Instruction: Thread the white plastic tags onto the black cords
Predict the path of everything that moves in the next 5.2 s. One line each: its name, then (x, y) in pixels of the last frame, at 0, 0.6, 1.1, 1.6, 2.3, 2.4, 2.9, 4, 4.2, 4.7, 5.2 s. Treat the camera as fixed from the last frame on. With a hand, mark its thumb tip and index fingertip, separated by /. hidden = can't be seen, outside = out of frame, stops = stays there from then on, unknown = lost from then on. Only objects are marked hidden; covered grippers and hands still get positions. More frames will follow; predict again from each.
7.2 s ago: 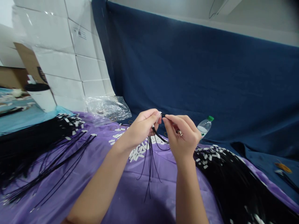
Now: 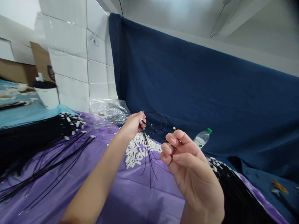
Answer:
bundle of black cords with white tags: (144, 132) (143, 131) (143, 131) (143, 131) (156, 127) (155, 127) (150, 130) (149, 133) (149, 135) (152, 135) (153, 135)
left hand: (144, 112)/(145, 117) (145, 112)/(145, 116) (145, 112)/(145, 117) (145, 111)/(144, 116) (150, 114)/(153, 119) (150, 113)/(152, 119) (148, 108)/(148, 117) (152, 110)/(151, 118) (156, 112)/(156, 119) (159, 112)/(159, 120) (160, 114)/(161, 121)
right hand: (174, 159)/(181, 140) (158, 173)/(176, 151) (161, 164)/(175, 147) (151, 183)/(172, 157) (155, 136)/(150, 132) (156, 135)/(150, 136) (145, 141)/(142, 143) (214, 129)/(205, 126) (230, 133)/(219, 130) (174, 134)/(173, 135) (173, 134)/(171, 134)

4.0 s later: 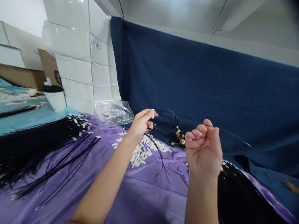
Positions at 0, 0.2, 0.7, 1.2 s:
left hand: (155, 110)/(154, 117) (159, 112)/(159, 118) (162, 112)/(162, 119) (163, 113)/(164, 120)
right hand: (218, 127)/(208, 124) (234, 131)/(223, 128) (177, 133)/(176, 133) (176, 133)/(175, 133)

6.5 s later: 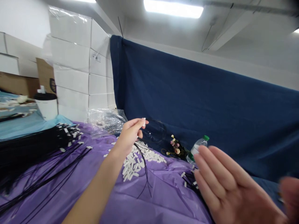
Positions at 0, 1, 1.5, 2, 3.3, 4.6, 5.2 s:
bundle of black cords with white tags: (142, 142) (147, 136) (147, 135) (148, 136) (157, 145) (156, 147) (156, 148)
left hand: (146, 118)/(148, 124) (143, 115)/(146, 120) (139, 114)/(143, 118) (142, 115)/(145, 118) (154, 120)/(156, 125) (157, 123)/(158, 129) (158, 124)/(160, 131)

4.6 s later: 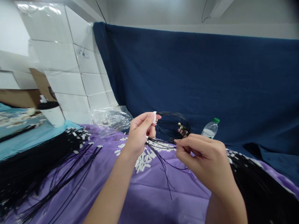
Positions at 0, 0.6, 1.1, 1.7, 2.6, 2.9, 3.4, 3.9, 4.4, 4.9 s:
bundle of black cords with white tags: (159, 139) (159, 140) (163, 143) (161, 143) (151, 129) (151, 129) (147, 129) (154, 134) (159, 140) (159, 141)
left hand: (156, 113)/(159, 120) (157, 114)/(161, 121) (167, 120)/(170, 126) (165, 118)/(167, 125) (139, 109)/(142, 111) (140, 110)/(143, 112) (136, 109)/(138, 110) (146, 109)/(149, 113) (159, 116)/(161, 123) (161, 118)/(164, 123)
right hand: (183, 147)/(181, 156) (185, 137)/(181, 135) (171, 129)/(170, 131) (174, 131)/(170, 131) (153, 145)/(151, 151) (155, 142)/(153, 145) (195, 130)/(190, 129) (203, 133)/(204, 129) (176, 134)/(171, 137) (176, 135)/(172, 138)

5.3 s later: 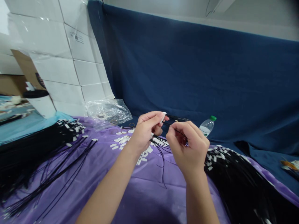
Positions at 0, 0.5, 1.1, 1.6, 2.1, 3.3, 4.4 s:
bundle of black cords with white tags: (159, 138) (155, 126) (156, 126) (154, 125) (154, 124) (164, 133) (163, 133)
left hand: (165, 113)/(167, 119) (144, 103)/(148, 107) (147, 104)/(150, 109) (145, 104)/(147, 108) (144, 104)/(146, 109) (159, 109)/(162, 113) (156, 109)/(160, 110)
right hand: (173, 129)/(169, 132) (163, 140)/(160, 142) (158, 136)/(154, 138) (165, 128)/(161, 130) (209, 122)/(198, 113) (176, 126)/(174, 130) (172, 125)/(170, 132)

